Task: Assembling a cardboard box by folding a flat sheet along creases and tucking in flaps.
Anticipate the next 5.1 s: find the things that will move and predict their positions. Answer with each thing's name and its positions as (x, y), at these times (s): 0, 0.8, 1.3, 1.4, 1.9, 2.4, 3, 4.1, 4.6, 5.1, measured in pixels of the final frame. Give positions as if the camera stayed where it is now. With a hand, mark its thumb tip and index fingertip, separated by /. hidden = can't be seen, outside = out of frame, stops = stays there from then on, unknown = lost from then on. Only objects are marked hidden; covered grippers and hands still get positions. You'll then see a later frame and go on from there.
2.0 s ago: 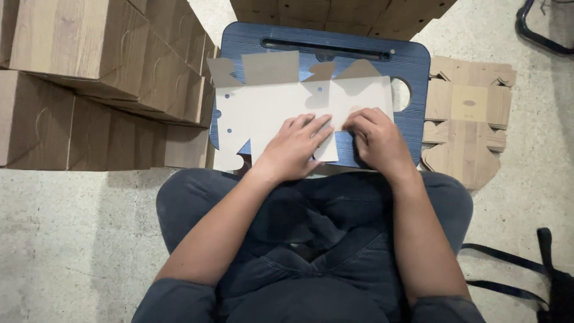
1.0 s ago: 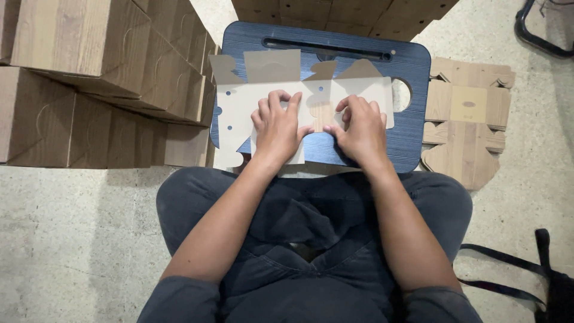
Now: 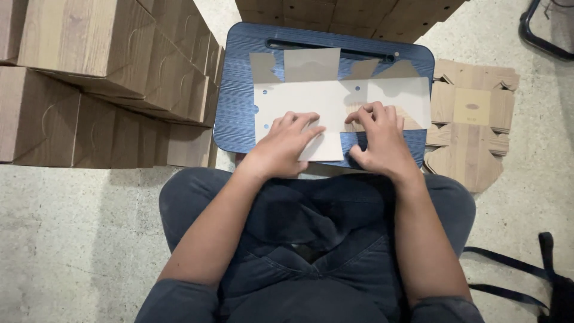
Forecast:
wood-patterned folding cardboard box: (328, 103) (327, 100) (327, 101) (327, 101) (327, 101) (366, 98) (365, 97) (366, 98) (364, 98) (360, 98)
left hand: (303, 166)/(322, 129) (301, 133)/(291, 96) (302, 133)/(290, 95) (303, 132)/(291, 95) (293, 131)/(291, 97) (291, 165)/(315, 118) (305, 131)/(287, 89) (311, 131)/(282, 85) (293, 124)/(288, 114) (314, 126)/(314, 125)
right hand: (355, 148)/(348, 124) (338, 129)/(353, 112) (335, 133)/(350, 114) (336, 132)/(349, 114) (337, 131)/(350, 115) (373, 132)/(377, 118) (348, 136)/(366, 119) (352, 135)/(366, 119) (349, 133)/(365, 109) (355, 124)/(355, 121)

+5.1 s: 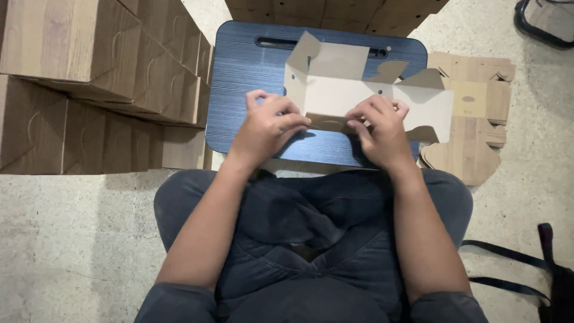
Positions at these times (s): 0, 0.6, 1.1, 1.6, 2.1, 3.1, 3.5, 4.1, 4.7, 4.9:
wood-patterned folding cardboard box: (352, 95) (338, 94) stops
left hand: (306, 125)/(306, 124) (306, 120)/(307, 116) (266, 144)/(267, 134) (300, 122)/(298, 120) (297, 117)/(297, 116) (299, 123)/(299, 121) (305, 122)/(304, 120) (310, 122)/(309, 121) (318, 126)/(316, 123) (309, 122)/(315, 119)
right hand: (348, 122)/(348, 119) (341, 118)/(335, 117) (343, 115)/(336, 112) (339, 118)/(333, 116) (337, 118)/(332, 118) (338, 117)/(332, 117) (337, 118)/(330, 119) (336, 117)/(331, 121) (334, 118)/(329, 118) (348, 122)/(350, 102)

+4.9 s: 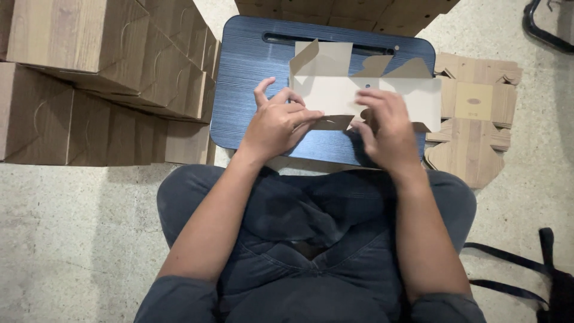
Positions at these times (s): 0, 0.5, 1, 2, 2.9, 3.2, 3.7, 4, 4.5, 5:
wood-patterned folding cardboard box: (343, 92) (344, 90) (346, 91) (343, 89) (339, 87) (340, 92) (330, 107) (329, 104) stops
left hand: (315, 120)/(321, 117) (316, 119)/(316, 116) (321, 121)/(320, 117) (323, 121)/(321, 117) (326, 127)/(323, 123) (319, 120)/(320, 109) (319, 123)/(319, 115) (319, 131)/(322, 121) (305, 130)/(317, 126) (312, 124)/(311, 127)
right hand: (354, 121)/(357, 101) (378, 121)/(374, 122) (358, 115)/(362, 117) (338, 111)/(335, 120) (333, 116)/(328, 123) (356, 116)/(348, 127) (369, 117)/(361, 124) (368, 118)/(358, 104) (336, 142)/(339, 131) (354, 124)/(336, 118)

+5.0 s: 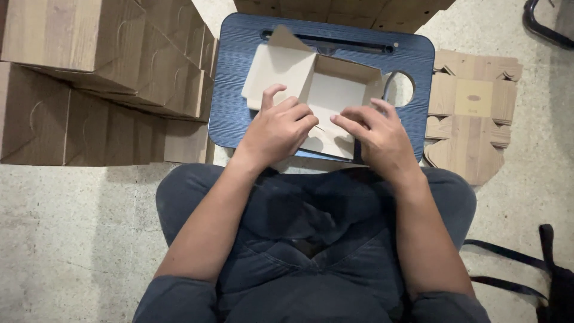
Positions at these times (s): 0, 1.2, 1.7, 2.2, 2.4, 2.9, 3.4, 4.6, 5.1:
wood-patterned folding cardboard box: (326, 99) (326, 87) (327, 85) (320, 85) (320, 85) (322, 83) (321, 85) stops
left hand: (311, 122)/(310, 125) (287, 114)/(288, 110) (309, 114)/(310, 114) (310, 108)/(311, 106) (308, 107)/(309, 104) (316, 109)/(315, 108) (331, 115)/(330, 118) (322, 117)/(324, 115) (322, 118)/(320, 114)
right hand: (353, 122)/(335, 116) (360, 117)/(360, 122) (353, 117)/(349, 117) (345, 113)/(343, 117) (346, 112)/(345, 118) (344, 112)/(344, 119) (342, 114)/(341, 120) (360, 115)/(370, 112) (346, 114)/(352, 115)

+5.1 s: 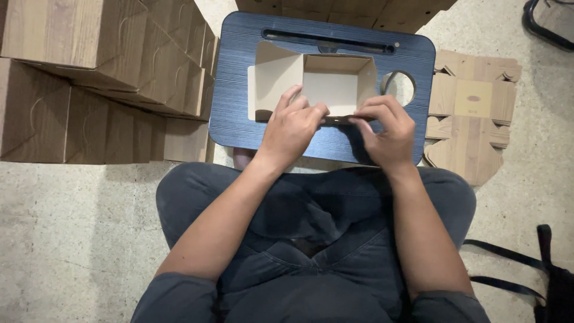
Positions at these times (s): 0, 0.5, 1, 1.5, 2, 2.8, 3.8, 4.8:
wood-patterned folding cardboard box: (319, 87) (318, 87) (319, 86) (322, 98) (330, 87) (320, 79) (348, 91) (350, 97)
left hand: (324, 117)/(322, 113) (324, 117)/(322, 113) (323, 118)/(324, 114) (294, 104)/(293, 108) (292, 90)/(279, 51) (310, 98)/(270, 41) (341, 121)/(335, 79) (333, 121)/(329, 79)
right hand: (348, 114)/(354, 114) (343, 112)/(347, 118) (333, 118)/(337, 121) (380, 105)/(349, 103) (352, 109)/(353, 103) (377, 105)/(399, 82) (358, 114)/(380, 103) (355, 114)/(363, 108)

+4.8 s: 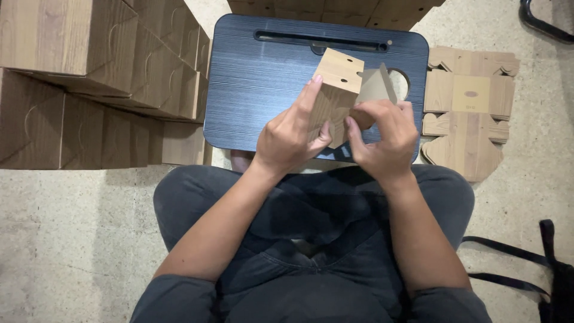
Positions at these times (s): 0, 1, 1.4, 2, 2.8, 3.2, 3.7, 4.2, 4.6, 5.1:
wood-patterned folding cardboard box: (341, 97) (341, 112) (331, 107) (348, 122) (323, 111) (329, 117) (330, 123) (331, 122) (331, 122) (328, 112)
left hand: (325, 121)/(319, 79) (336, 136)/(329, 88) (325, 122)/(309, 80) (336, 184)/(333, 81) (325, 113)/(292, 65) (319, 116)/(300, 70) (321, 119)/(307, 73) (319, 116)/(309, 77) (318, 113)/(311, 78) (306, 104)/(302, 79)
right hand: (347, 114)/(353, 108) (336, 141)/(352, 94) (329, 157)/(364, 86) (389, 113)/(367, 76) (355, 119)/(371, 75) (348, 130)/(334, 119) (355, 130)/(337, 123) (345, 126)/(339, 121) (346, 125)/(342, 123) (360, 152)/(359, 90)

